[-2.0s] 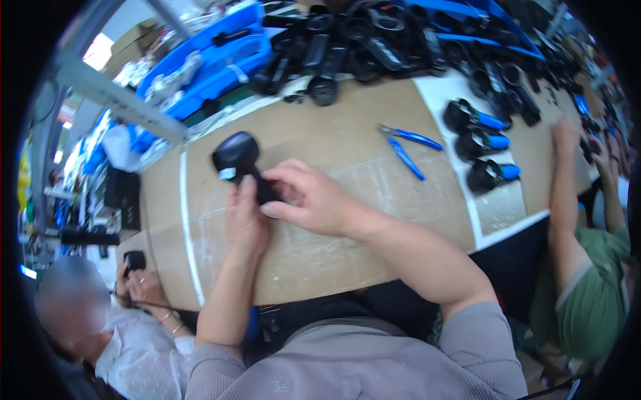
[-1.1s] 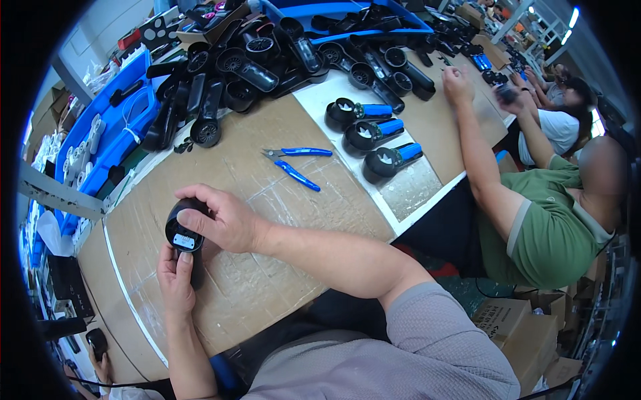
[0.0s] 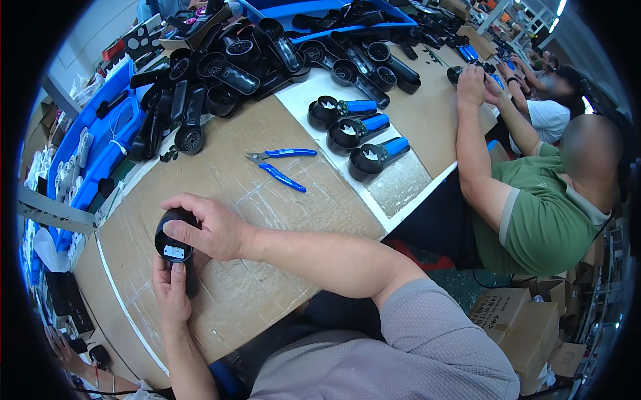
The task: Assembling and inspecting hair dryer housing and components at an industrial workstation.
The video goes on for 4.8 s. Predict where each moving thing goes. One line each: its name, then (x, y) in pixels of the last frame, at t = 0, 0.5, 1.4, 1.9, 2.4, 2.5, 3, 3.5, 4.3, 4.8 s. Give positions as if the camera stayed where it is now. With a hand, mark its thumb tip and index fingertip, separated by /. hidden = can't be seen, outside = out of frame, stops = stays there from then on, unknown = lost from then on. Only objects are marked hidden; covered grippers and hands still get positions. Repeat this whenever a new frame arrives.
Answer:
assembled black mini dryer: (179, 257) (179, 257) (180, 257) (178, 252) (101, 283) (100, 285) (104, 292) stops
black dryer body with blue battery: (377, 158) (377, 158) (377, 158) (377, 158) (377, 158) (377, 158) (377, 158) (368, 183) (212, 266) (223, 275)
black housing cover with grille: (191, 125) (191, 125) (191, 125) (191, 125) (191, 125) (191, 125) (191, 125) (191, 125) (195, 126) (282, 188)
left hand: (179, 263)/(173, 239) (178, 263)/(173, 240) (178, 262)/(173, 239) (194, 263)/(174, 243) (117, 288)/(106, 285) (112, 289)/(99, 285) (166, 278)/(155, 260) (198, 255)/(189, 236) (217, 280)/(202, 246) (225, 285)/(217, 265)
right hand: (168, 229)/(166, 207) (168, 229)/(166, 207) (168, 229)/(167, 207) (170, 227)/(167, 206) (174, 230)/(175, 212) (174, 230)/(176, 214) (400, 150)/(396, 118) (391, 208)/(387, 186) (207, 150)/(199, 140) (261, 150)/(262, 152)

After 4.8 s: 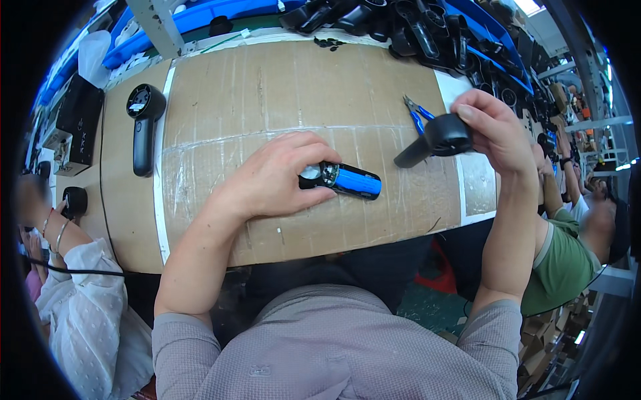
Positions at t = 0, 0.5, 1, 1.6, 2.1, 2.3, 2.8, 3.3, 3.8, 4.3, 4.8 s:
black dryer body with blue battery: (333, 176) (334, 178) (332, 180) (337, 187) (330, 184) (324, 181) (334, 186) (337, 184) (340, 193) stops
black housing cover with grille: (436, 140) (373, 110) (373, 110) (371, 111) (389, 149) (390, 149) (398, 151) (410, 144) (343, 187) stops
left hand: (321, 188)/(332, 164) (326, 187)/(330, 168) (325, 189)/(329, 170) (325, 198)/(332, 176) (322, 201)/(334, 164) (312, 197)/(321, 141) (310, 207)/(313, 141) (309, 209)/(315, 148) (313, 216)/(317, 138) (308, 213)/(319, 146) (308, 212)/(318, 152)
right hand: (457, 106)/(449, 107) (375, 155)/(371, 132) (343, 177)/(343, 169) (375, 137)/(378, 113) (402, 178)/(409, 152) (403, 178)/(411, 155) (411, 181)/(420, 156) (415, 187)/(424, 162) (372, 210)/(373, 182) (367, 210)/(367, 183) (366, 211)/(365, 186)

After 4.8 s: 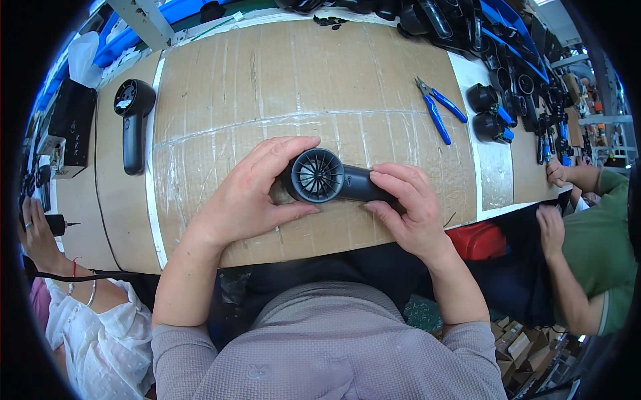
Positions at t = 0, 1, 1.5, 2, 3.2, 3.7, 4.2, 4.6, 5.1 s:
black dryer body with blue battery: (339, 186) (332, 212) (334, 209) (364, 207) (341, 197) (340, 201) (333, 206) (371, 193) (377, 186)
black housing cover with grille: (343, 179) (335, 223) (341, 220) (374, 219) (347, 207) (344, 213) (342, 226) (376, 219) (384, 202)
left hand: (308, 206)/(317, 142) (305, 249)/(300, 190) (311, 249)/(298, 197) (334, 240)/(339, 226) (318, 227)/(311, 175) (321, 232)/(322, 186) (340, 231)/(373, 175) (377, 217)/(399, 163) (393, 206)/(407, 165)
right hand: (371, 205)/(370, 178) (369, 223)/(365, 192) (372, 209)/(376, 187) (435, 138)/(418, 157) (361, 205)/(365, 175) (344, 223)/(352, 186) (338, 236)/(350, 166) (374, 228)/(362, 174) (385, 210)/(370, 165)

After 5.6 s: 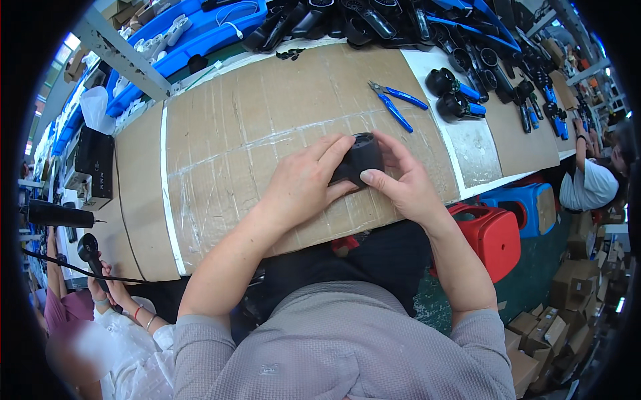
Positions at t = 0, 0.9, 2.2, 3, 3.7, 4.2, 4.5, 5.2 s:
black dryer body with blue battery: (359, 160) (299, 133) (311, 173) (315, 172) (307, 175) (299, 175) (302, 181) (307, 191)
black housing cover with grille: (364, 167) (308, 129) (314, 169) (318, 168) (309, 170) (299, 171) (303, 178) (308, 189)
left hand: (350, 183)/(349, 139) (313, 128)/(291, 123) (311, 182)/(313, 163) (312, 181)/(314, 161) (312, 187)/(305, 152) (305, 194)/(283, 147) (307, 195)/(287, 151) (312, 197)/(297, 162)
right hand: (366, 177)/(370, 136) (312, 163)/(323, 122) (338, 181)/(335, 161) (341, 182)/(335, 159) (338, 181)/(333, 160) (324, 181)/(320, 161) (298, 171)/(315, 170) (295, 193)/(317, 174)

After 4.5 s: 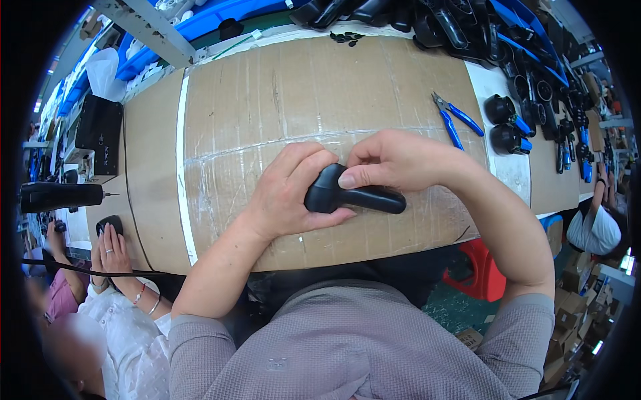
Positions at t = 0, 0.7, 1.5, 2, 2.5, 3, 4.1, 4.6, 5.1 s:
black dryer body with blue battery: (346, 193) (351, 207) (295, 144) (295, 143) (305, 145) (320, 127) (300, 139) (302, 141) (313, 150)
black housing cover with grille: (348, 190) (353, 204) (294, 140) (294, 138) (305, 139) (319, 120) (301, 149) (303, 148) (314, 155)
left hand: (348, 208)/(336, 158) (354, 212)/(345, 172) (277, 149)/(263, 115) (259, 148)/(266, 117) (281, 143)/(280, 121) (307, 164)/(288, 110) (239, 139)/(262, 105) (249, 141)/(263, 108) (283, 154)/(290, 123)
right hand: (344, 183)/(361, 181) (338, 207)/(362, 187) (340, 159)/(328, 121) (338, 160)/(326, 120) (329, 158)/(337, 119) (355, 107)/(356, 107) (334, 142)/(335, 126) (338, 136)/(341, 144) (355, 107)/(353, 136)

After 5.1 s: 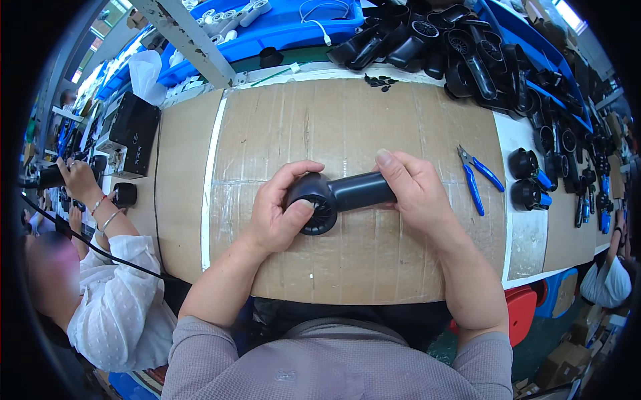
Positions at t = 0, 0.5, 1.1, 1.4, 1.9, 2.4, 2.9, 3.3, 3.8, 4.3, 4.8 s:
black dryer body with blue battery: (335, 193) (335, 196) (259, 163) (259, 163) (224, 152) (164, 153) (164, 153) (164, 153) (164, 153) (164, 153) hidden
black housing cover with grille: (335, 198) (335, 199) (260, 167) (260, 167) (224, 156) (167, 154) (167, 154) (167, 154) (167, 154) (167, 154) hidden
left hand: (305, 195)/(317, 164) (305, 191)/(319, 166) (345, 222)/(346, 216) (344, 224)/(347, 211) (355, 201)/(325, 150) (355, 206)/(327, 158) (249, 144)/(221, 135) (266, 155)/(253, 139) (277, 158)/(271, 145) (276, 159)/(272, 151) (283, 168)/(283, 160)
right hand: (380, 157)/(375, 185) (382, 153)/(377, 183) (338, 196)/(325, 174) (347, 197)/(335, 181) (369, 161)/(361, 157) (365, 171)/(358, 170) (339, 166)/(335, 166) (316, 160)/(313, 161) (308, 159)/(306, 158) (301, 170)/(301, 164) (459, 181)/(462, 163)

